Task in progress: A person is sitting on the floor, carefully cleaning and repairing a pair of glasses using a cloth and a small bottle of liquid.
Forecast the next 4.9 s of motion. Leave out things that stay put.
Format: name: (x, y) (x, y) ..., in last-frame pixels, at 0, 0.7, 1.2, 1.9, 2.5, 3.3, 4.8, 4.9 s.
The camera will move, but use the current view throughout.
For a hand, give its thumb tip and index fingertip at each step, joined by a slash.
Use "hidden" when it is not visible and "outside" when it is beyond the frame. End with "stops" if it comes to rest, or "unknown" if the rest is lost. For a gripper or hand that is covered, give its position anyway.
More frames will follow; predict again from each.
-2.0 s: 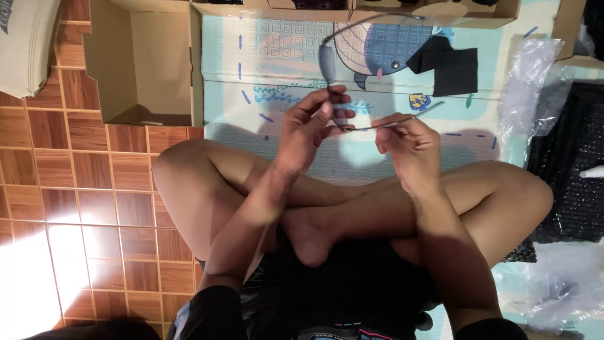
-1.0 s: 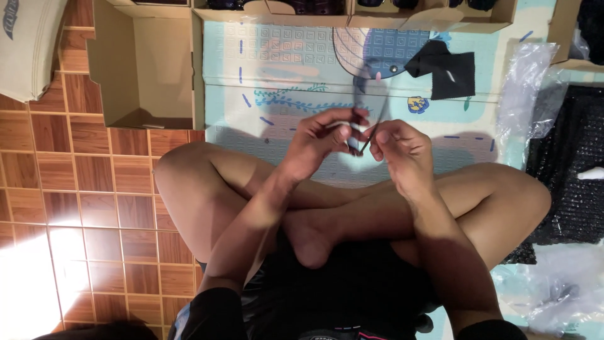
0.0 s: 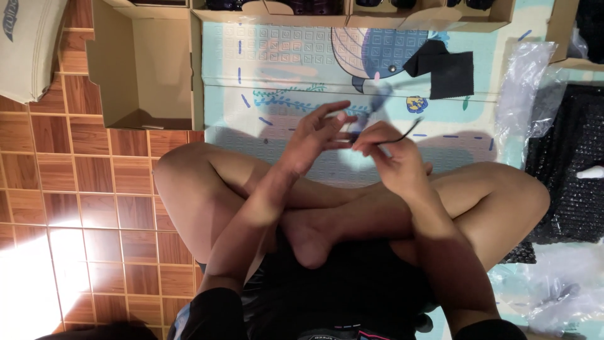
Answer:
dark sunglasses with tinted lenses: (364, 115) (362, 113) (326, 91) (320, 91) (327, 96) (324, 95) (325, 117) (328, 118)
left hand: (345, 114)/(350, 103) (353, 134)/(357, 108) (327, 107)/(335, 91) (323, 106)/(329, 95) (330, 112)/(332, 101) (325, 111)/(329, 101) (332, 119)/(331, 119) (333, 122)/(333, 121)
right hand: (359, 142)/(354, 146) (372, 130)/(366, 141) (378, 126)/(363, 128) (379, 125)/(362, 126) (385, 123)/(368, 131) (380, 122)/(364, 129) (391, 115)/(388, 119) (410, 107)/(407, 112)

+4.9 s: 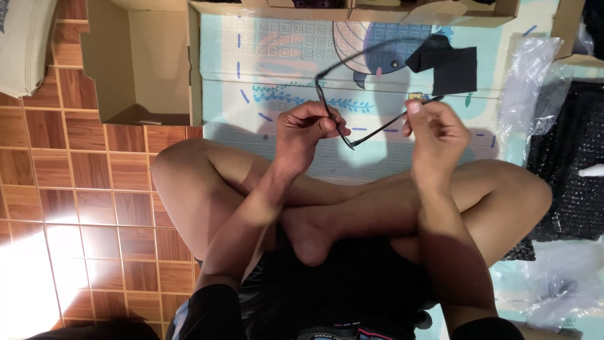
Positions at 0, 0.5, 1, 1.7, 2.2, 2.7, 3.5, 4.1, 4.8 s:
dark sunglasses with tinted lenses: (329, 114) (323, 103) (363, 160) (358, 148) (369, 164) (396, 181) (322, 202) (326, 197) (397, 94)
left hand: (335, 119)/(334, 117) (319, 97)/(329, 107) (356, 162)/(358, 172) (367, 141)/(362, 143) (374, 160)/(367, 156) (361, 138)/(362, 138) (325, 112)/(340, 129) (349, 112)/(349, 122) (362, 127)/(358, 124)
right hand: (413, 104)/(410, 108) (405, 121)/(405, 121) (441, 117)/(440, 103) (433, 121)/(416, 133) (374, 124)/(375, 120) (349, 156)/(371, 149) (344, 165)/(356, 162) (347, 156)/(357, 158) (398, 118)/(374, 115)

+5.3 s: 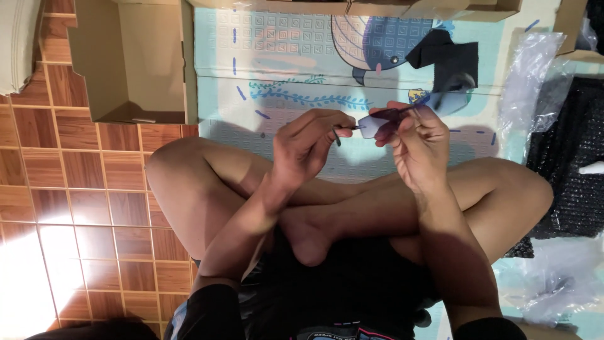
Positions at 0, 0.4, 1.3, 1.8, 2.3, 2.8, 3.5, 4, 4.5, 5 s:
dark sunglasses with tinted lenses: (415, 109) (397, 128) (395, 132) (403, 129) (402, 129) (387, 117) (346, 114) (353, 132) (330, 93) (348, 116)
left hand: (345, 126)/(355, 127) (370, 145)/(357, 102) (365, 140)/(356, 107) (354, 133)/(345, 108) (360, 141)/(351, 105) (360, 136)/(360, 114) (332, 108)/(333, 83) (342, 115)/(356, 122) (327, 95)/(325, 84) (340, 119)/(336, 103)
right hand: (403, 122)/(392, 105) (389, 132)/(391, 118) (381, 133)/(391, 121) (396, 136)/(398, 125) (394, 132)/(391, 123) (390, 130)/(393, 110) (370, 132)/(383, 116) (382, 119)/(384, 102) (384, 118)/(363, 111) (415, 104)/(400, 108)

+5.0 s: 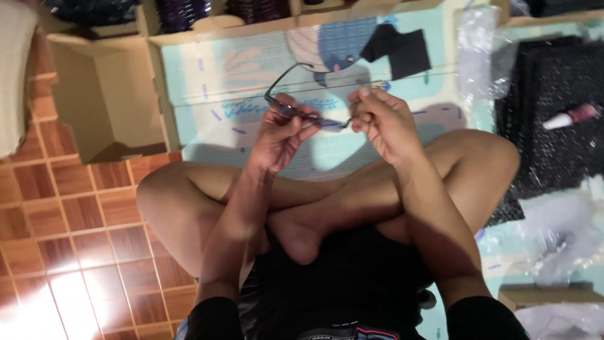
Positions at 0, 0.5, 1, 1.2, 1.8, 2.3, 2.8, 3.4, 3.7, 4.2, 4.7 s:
dark sunglasses with tinted lenses: (308, 115) (294, 107) (300, 103) (292, 102) (294, 119) (322, 126) (341, 107) (323, 118) (305, 108) stops
small bottle with white cap: (570, 117) (579, 116) (589, 115) (596, 101) (387, 91) (345, 114) (357, 88) (341, 94) (347, 87) (346, 101) (343, 101)
left hand: (301, 119)/(295, 105) (291, 111)/(289, 100) (303, 104)/(303, 98) (300, 102)/(297, 95) (287, 118)/(300, 114) (319, 135)/(326, 126) (242, 98)/(240, 84) (319, 125)/(326, 128) (302, 110)/(313, 115) (301, 112)/(316, 117) (297, 108)/(311, 113)
right hand: (364, 93)/(352, 99) (593, 84)/(576, 84) (576, 121)/(587, 106) (593, 102)/(595, 91) (366, 93)/(366, 67) (330, 100)/(320, 95) (343, 92)/(343, 77) (321, 95)/(319, 85) (335, 77)/(331, 92) (353, 72)/(334, 108) (351, 76)/(335, 110)

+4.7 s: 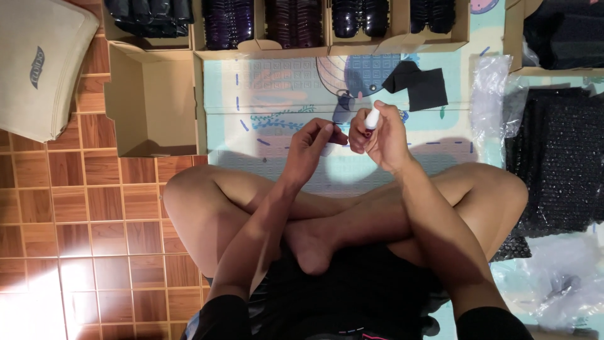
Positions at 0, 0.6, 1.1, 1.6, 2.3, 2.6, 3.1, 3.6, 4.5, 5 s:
dark sunglasses with tinted lenses: (339, 123) (328, 115) (340, 125) (342, 131) (326, 119) (331, 121) (338, 126) (339, 128) (317, 112) (318, 111)
small bottle with white cap: (371, 123) (356, 124) (358, 123) (362, 124) (362, 124) (363, 122) (362, 118) stops
left hand: (329, 125)/(341, 130) (328, 129)/(326, 126) (333, 130)/(346, 145) (345, 133)/(353, 137) (323, 123)/(326, 135) (325, 125)/(334, 141) (330, 129)/(343, 147) (333, 131)/(343, 149) (317, 114)/(327, 115) (317, 113)/(328, 115)
right hand: (381, 102)/(362, 130) (355, 111)/(344, 118) (357, 110)/(349, 120) (362, 106)/(350, 125) (365, 101)/(362, 133) (361, 105)/(354, 132) (349, 112)/(348, 124) (355, 105)/(365, 113) (346, 118)/(359, 114) (352, 110)/(361, 113)

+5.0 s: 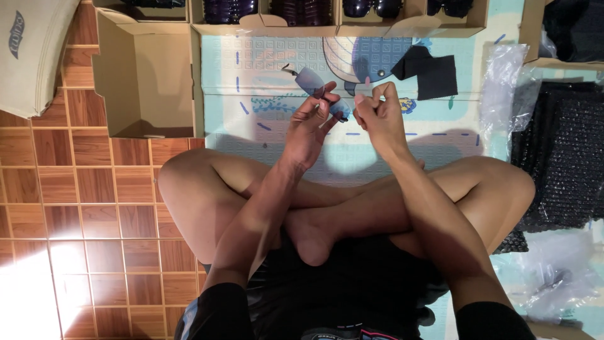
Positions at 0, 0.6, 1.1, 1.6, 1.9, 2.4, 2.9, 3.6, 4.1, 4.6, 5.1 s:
dark sunglasses with tinted lenses: (325, 96) (320, 94) (318, 96) (298, 93) (314, 99) (329, 107) (331, 107) (327, 106) (332, 106) (341, 110) (341, 111)
small bottle with white cap: (375, 105) (359, 123) (352, 129) (356, 120) (379, 117) (363, 120) (363, 121) (363, 121) (357, 131) (359, 128) (364, 127)
left hand: (324, 99)/(336, 101) (326, 99)/(329, 93) (318, 97)/(314, 100) (300, 92)/(298, 97) (310, 97)/(311, 101) (324, 105)/(328, 105) (334, 107)/(332, 109) (330, 105)/(326, 103) (334, 105)/(333, 102) (342, 110)/(341, 110) (344, 109)/(343, 111)
right hand: (360, 97)/(370, 100) (349, 115)/(347, 111) (351, 108)/(345, 106) (353, 111)/(350, 98) (379, 101)/(362, 85) (352, 116)/(347, 107) (356, 117)/(350, 107) (357, 116)/(350, 105) (349, 124)/(341, 111) (352, 121)/(345, 113) (355, 119)/(350, 112)

